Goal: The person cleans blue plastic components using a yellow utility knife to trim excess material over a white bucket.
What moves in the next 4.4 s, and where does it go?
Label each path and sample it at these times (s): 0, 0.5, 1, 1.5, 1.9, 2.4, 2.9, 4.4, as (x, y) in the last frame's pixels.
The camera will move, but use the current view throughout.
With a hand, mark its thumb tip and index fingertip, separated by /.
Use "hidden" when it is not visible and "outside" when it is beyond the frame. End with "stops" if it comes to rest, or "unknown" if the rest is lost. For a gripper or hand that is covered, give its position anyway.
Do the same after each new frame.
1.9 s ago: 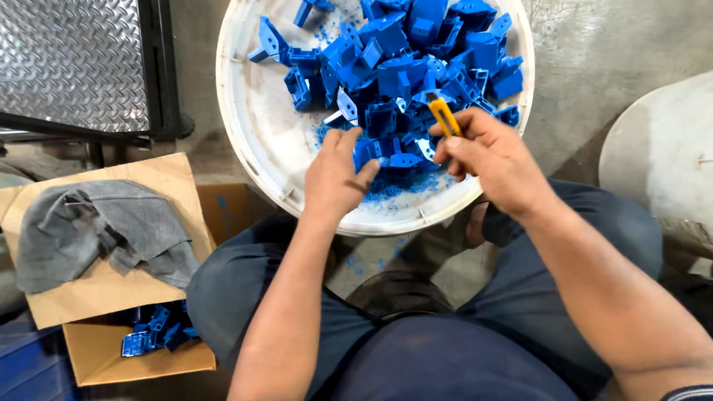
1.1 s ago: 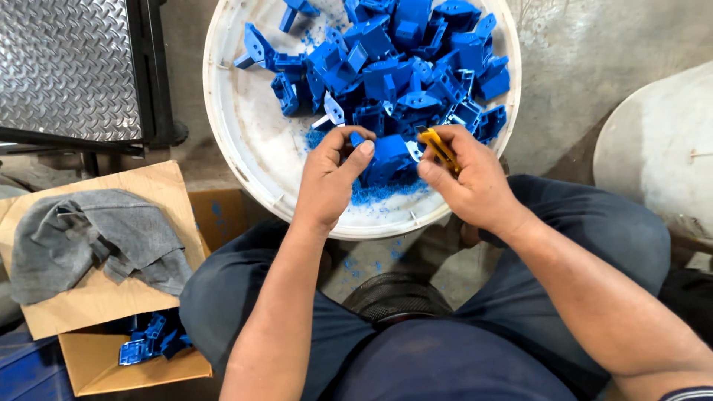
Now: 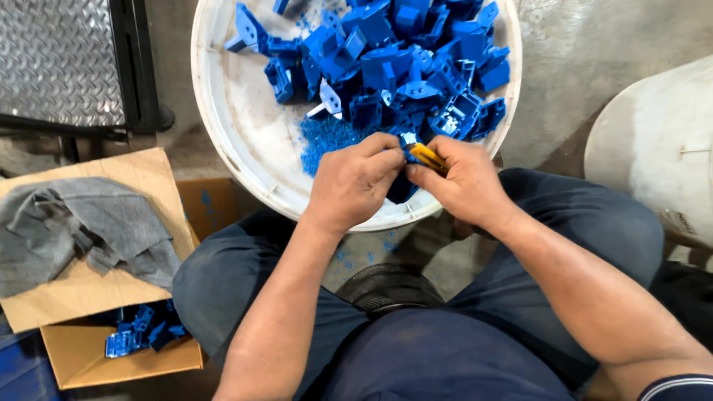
yellow utility knife: (431, 159) (439, 153) (405, 162) (409, 172) (407, 174) (404, 174) (405, 173) (405, 184)
blue plastic component: (401, 178) (394, 161) (385, 168) (383, 177) (386, 181) stops
left hand: (399, 166)/(398, 163) (361, 130)/(358, 127) (375, 136)/(377, 135) (373, 132)/(380, 142) (386, 142)/(383, 139) stops
right hand: (408, 171)/(428, 169) (414, 162)/(435, 166) (409, 170)/(394, 146) (383, 218)/(395, 161) (379, 220)/(402, 175) (377, 220)/(407, 179) (376, 219)/(405, 176) (376, 211)/(409, 189)

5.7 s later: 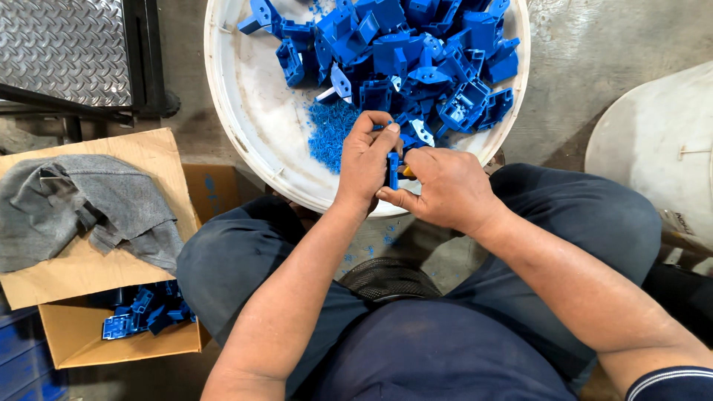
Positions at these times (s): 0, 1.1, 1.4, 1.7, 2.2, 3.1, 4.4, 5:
yellow utility knife: (409, 172) (411, 175) (411, 180) (412, 182) (430, 145) (420, 149) stops
blue plastic component: (394, 168) (394, 166) (393, 166) (394, 165) (395, 159) (398, 160) (398, 143) (399, 143)
left hand: (396, 129)/(393, 126) (393, 124)/(389, 122) (392, 125)/(389, 123) (388, 121)/(385, 122) (383, 124)/(396, 139) (383, 126)/(397, 143) (388, 147)/(386, 143) (391, 153)/(387, 149)
right hand: (380, 198)/(412, 176) (380, 194)/(423, 182) (378, 195)/(422, 188) (381, 194)/(423, 187) (403, 177)/(421, 150) (386, 198)/(423, 155) (393, 175)/(426, 161) (392, 171)/(427, 164)

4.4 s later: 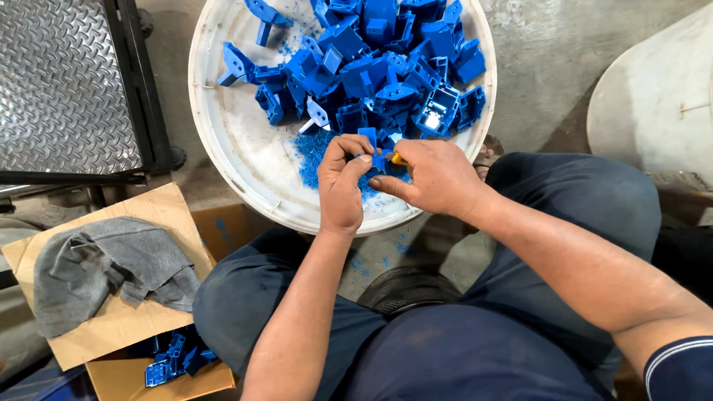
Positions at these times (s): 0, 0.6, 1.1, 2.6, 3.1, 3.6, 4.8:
yellow utility knife: (399, 159) (398, 162) (398, 169) (386, 176) (385, 177) (386, 177) (390, 164)
blue plastic component: (373, 157) (374, 157) (375, 156) (373, 169) stops
left hand: (365, 163)/(361, 159) (367, 168)/(363, 165) (369, 168)/(363, 165) (355, 132)/(360, 157) (353, 133)/(361, 158) (352, 133)/(360, 159) (342, 134)/(355, 156)
right hand: (373, 189)/(406, 168) (372, 185)/(406, 172) (373, 182)/(410, 177) (380, 181)/(382, 170) (380, 183)/(380, 168) (382, 183)/(382, 169) (387, 170)/(381, 158)

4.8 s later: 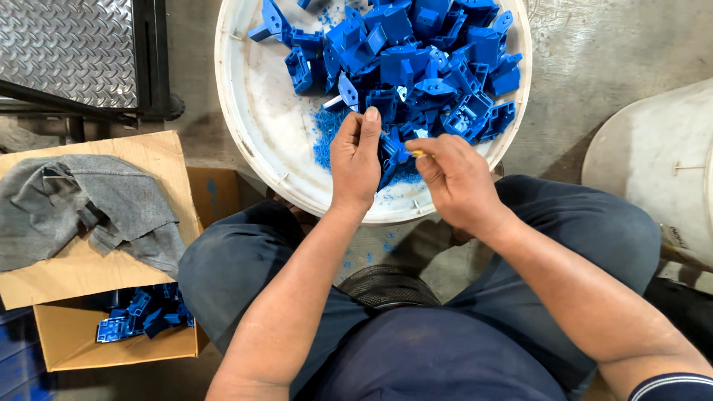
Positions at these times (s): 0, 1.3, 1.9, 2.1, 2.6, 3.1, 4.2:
yellow utility knife: (418, 154) (419, 150) (429, 150) (428, 153) (429, 150) (418, 157) (409, 177)
left hand: (372, 113)/(377, 139) (373, 112)/(385, 130) (377, 116)/(383, 135) (390, 124)/(387, 132) (385, 120)/(389, 132) (394, 125)/(389, 144) (391, 121)/(387, 141)
right hand: (415, 158)/(409, 146) (418, 155)/(410, 138) (413, 159)/(415, 134) (395, 188)/(415, 144) (395, 196)/(417, 143) (388, 207)/(419, 160) (388, 197)/(417, 180)

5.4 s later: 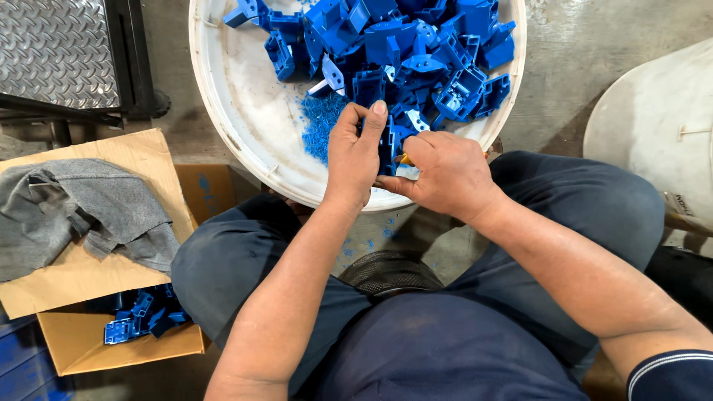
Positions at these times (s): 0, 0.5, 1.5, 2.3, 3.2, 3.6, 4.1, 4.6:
yellow utility knife: (408, 162) (407, 169) (417, 152) (411, 135) (422, 152) (414, 152) (413, 151) (412, 161)
left hand: (380, 105)/(379, 131) (368, 104)/(372, 127) (350, 107)/(363, 119) (383, 115)/(382, 129) (369, 103)/(370, 120) (371, 105)/(372, 123) (374, 106)/(375, 123) (382, 109)/(379, 125)
right hand: (380, 184)/(415, 164) (379, 185)/(419, 175) (389, 159)/(421, 166) (413, 132)/(423, 131) (401, 169)/(414, 140) (386, 176)/(408, 149) (385, 175)/(409, 146) (382, 183)/(422, 167)

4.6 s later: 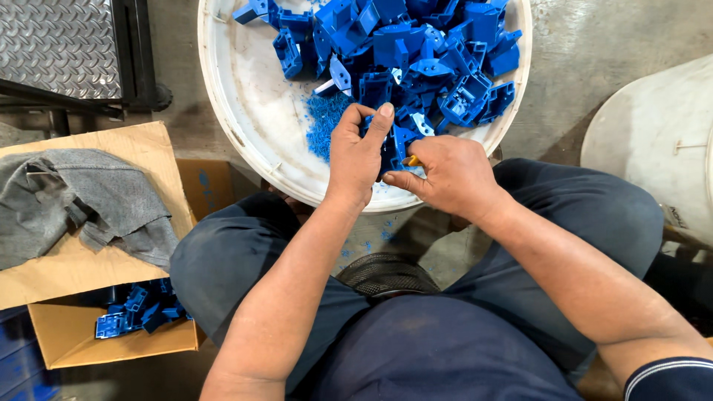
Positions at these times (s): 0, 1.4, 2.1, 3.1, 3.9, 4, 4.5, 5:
yellow utility knife: (414, 162) (401, 165) (382, 129) (398, 152) (404, 150) (405, 150) (406, 159) (407, 164)
blue plastic component: (394, 149) (383, 169) (383, 169) (383, 169) (372, 144) (373, 146) (380, 151) (380, 151)
left hand: (387, 109)/(383, 125) (357, 128)/(354, 115) (335, 131)/(330, 120) (390, 133)/(391, 127) (344, 101)/(360, 99) (346, 101)/(360, 102) (358, 108)/(371, 119) (359, 109)/(372, 122)
right hand: (385, 182)/(424, 168) (393, 177)/(380, 164) (390, 152)/(387, 118) (409, 158)/(396, 146) (405, 152)/(396, 140) (397, 160)/(395, 144) (379, 180)/(409, 164) (380, 181)/(417, 171)

